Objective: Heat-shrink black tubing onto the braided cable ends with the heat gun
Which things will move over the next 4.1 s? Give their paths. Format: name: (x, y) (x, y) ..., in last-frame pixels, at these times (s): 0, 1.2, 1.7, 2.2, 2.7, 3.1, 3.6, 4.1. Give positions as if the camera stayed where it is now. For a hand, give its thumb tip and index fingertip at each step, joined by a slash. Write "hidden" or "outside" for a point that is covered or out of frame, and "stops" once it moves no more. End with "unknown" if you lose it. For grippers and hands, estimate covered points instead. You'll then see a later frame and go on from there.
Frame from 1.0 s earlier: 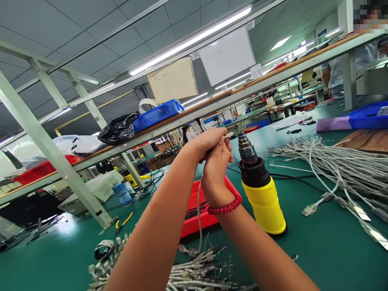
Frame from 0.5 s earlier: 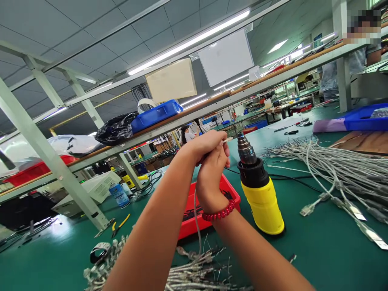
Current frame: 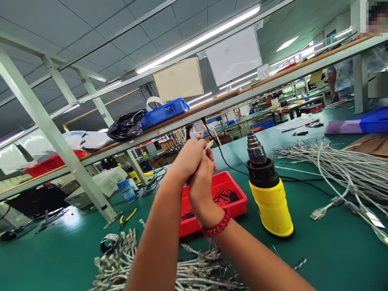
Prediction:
silver braided cable: (210, 240) (173, 225) (164, 239) (148, 248) (146, 248) (137, 259) (142, 254) (140, 255)
right hand: (201, 151)/(189, 149) (145, 188)/(160, 216) (138, 199)/(155, 227) (127, 203)/(148, 232) (124, 203)/(149, 232) (113, 213)/(145, 244) (116, 214)/(154, 238) (116, 212)/(149, 239)

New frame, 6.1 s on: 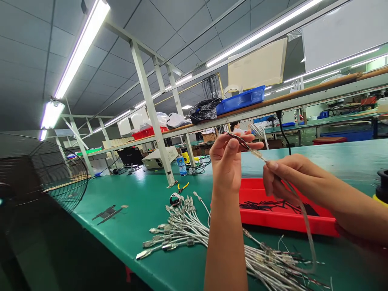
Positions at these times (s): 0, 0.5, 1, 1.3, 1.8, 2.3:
left hand: (234, 135)/(237, 135) (234, 137)/(237, 135) (234, 138)/(239, 137) (247, 138)/(244, 130) (248, 135)/(246, 139) (242, 134)/(239, 135)
right hand: (263, 162)/(276, 197) (263, 162)/(275, 196) (262, 160)/(274, 195) (265, 156)/(271, 190) (267, 158)/(272, 191) (264, 159)/(275, 191)

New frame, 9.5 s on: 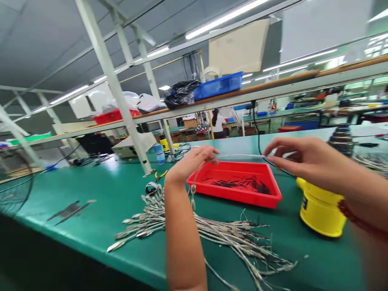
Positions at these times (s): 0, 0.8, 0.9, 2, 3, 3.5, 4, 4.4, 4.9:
silver braided cable: (218, 157) (241, 161) (237, 147) (249, 146) (234, 178) (240, 178) (247, 181) (247, 183) (242, 178)
left hand: (217, 147)/(222, 156) (251, 141)/(243, 162) (239, 129)/(234, 152) (266, 139)/(262, 139) (217, 120)/(207, 149) (245, 133)/(234, 149) (260, 141)/(246, 156) (245, 131)/(232, 152) (247, 129)/(228, 152)
right hand: (263, 155)/(262, 156) (276, 139)/(269, 157) (272, 135)/(255, 145) (254, 140)/(259, 157) (248, 182)/(255, 179) (246, 186)/(250, 186) (244, 148)/(247, 153) (247, 169)/(248, 170) (262, 126)/(259, 126)

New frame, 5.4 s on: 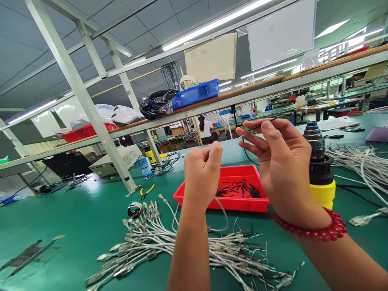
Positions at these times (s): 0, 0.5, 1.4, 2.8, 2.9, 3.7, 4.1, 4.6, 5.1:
silver braided cable: (223, 209) (223, 210) (223, 212) (224, 204) (223, 203) (220, 204) (220, 203) (213, 209) (209, 212)
black heat-shrink tubing piece: (253, 129) (245, 131) (241, 135) (231, 144) (231, 142) (231, 141) (227, 143) (227, 158) (229, 146)
left hand: (219, 140)/(209, 169) (216, 141)/(210, 171) (220, 142)/(213, 172) (229, 143)/(224, 161) (229, 143)/(222, 161) (227, 145)/(221, 166) (224, 145)/(231, 162) (223, 149)/(221, 157) (224, 154)/(223, 160)
right hand: (261, 123)/(262, 128) (255, 124)/(254, 130) (248, 126)/(249, 131) (233, 140)/(233, 138) (233, 139)/(233, 135) (231, 143)/(229, 141) (225, 151)/(226, 148) (225, 158)/(225, 159) (235, 154)/(237, 156)

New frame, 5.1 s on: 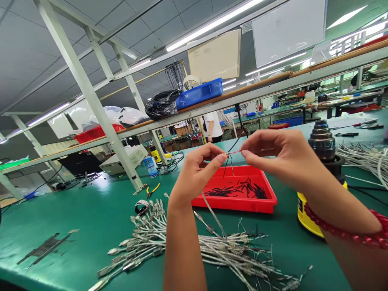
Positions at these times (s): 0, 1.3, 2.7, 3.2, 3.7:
black heat-shrink tubing piece: (233, 146) (237, 152) (223, 144) hidden hidden
left hand: (228, 155)/(227, 160) (231, 164)/(229, 167) (227, 151)/(220, 155) unknown
right hand: (239, 155)/(240, 157) (236, 149)/(246, 155) (224, 156)/(224, 154) unknown

